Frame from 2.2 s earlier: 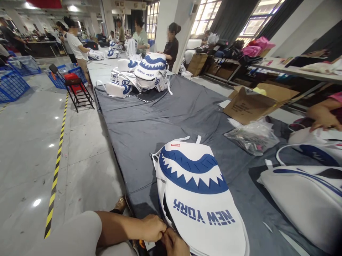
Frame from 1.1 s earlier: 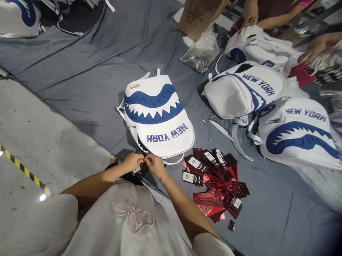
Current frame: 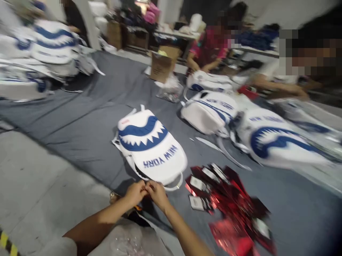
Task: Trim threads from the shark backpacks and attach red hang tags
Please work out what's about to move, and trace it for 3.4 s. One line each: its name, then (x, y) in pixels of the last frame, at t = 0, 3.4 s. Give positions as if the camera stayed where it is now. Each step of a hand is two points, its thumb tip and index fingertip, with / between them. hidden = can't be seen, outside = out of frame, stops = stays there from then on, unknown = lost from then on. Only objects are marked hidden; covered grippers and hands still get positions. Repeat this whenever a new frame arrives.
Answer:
white and blue shark backpack: (151, 147) (261, 131)
left hand: (143, 191)/(144, 190) (209, 131)/(206, 125)
right hand: (146, 186)/(145, 191) outside

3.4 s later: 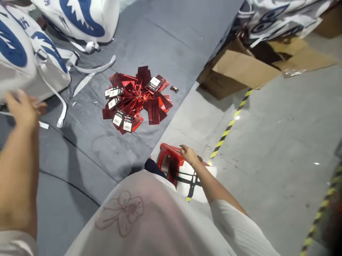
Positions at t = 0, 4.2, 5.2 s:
white and blue shark backpack: (21, 60) outside outside
left hand: (42, 111)/(38, 108) outside outside

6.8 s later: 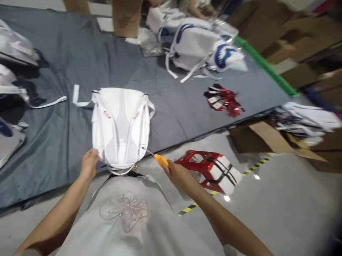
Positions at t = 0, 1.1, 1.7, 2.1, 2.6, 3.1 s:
orange long-nozzle lighter: (161, 161) (146, 149) (152, 153) (139, 180) (142, 181) (150, 154)
right hand: (161, 164)/(163, 166) (146, 155)/(149, 156) (152, 160)/(155, 160) (142, 189)/(144, 190) (143, 186)/(144, 187) (150, 159)/(152, 160)

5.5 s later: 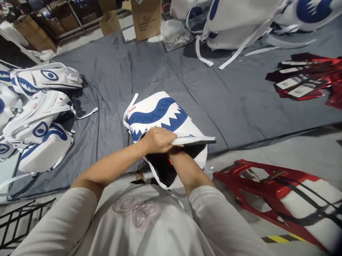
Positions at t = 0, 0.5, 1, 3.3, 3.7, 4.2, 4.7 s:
white and blue shark backpack: (166, 135) (153, 132) (152, 136) (123, 123) (124, 126) (129, 125) (134, 121)
orange long-nozzle lighter: hidden (171, 152) (190, 150) (180, 139) (181, 140) (165, 142) (153, 144)
left hand: (175, 143)/(173, 142) (167, 131)/(159, 132) (135, 116)/(131, 123) (116, 115)/(120, 123) (119, 116)/(121, 125) stops

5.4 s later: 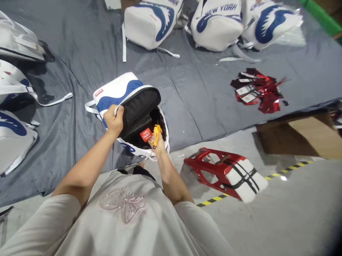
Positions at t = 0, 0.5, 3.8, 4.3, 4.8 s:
white and blue shark backpack: (133, 115) (133, 118) (210, 91) stops
orange long-nozzle lighter: (157, 134) (147, 134) hidden hidden (157, 183)
right hand: (156, 129)/(148, 136) (142, 139)/(143, 139) unknown

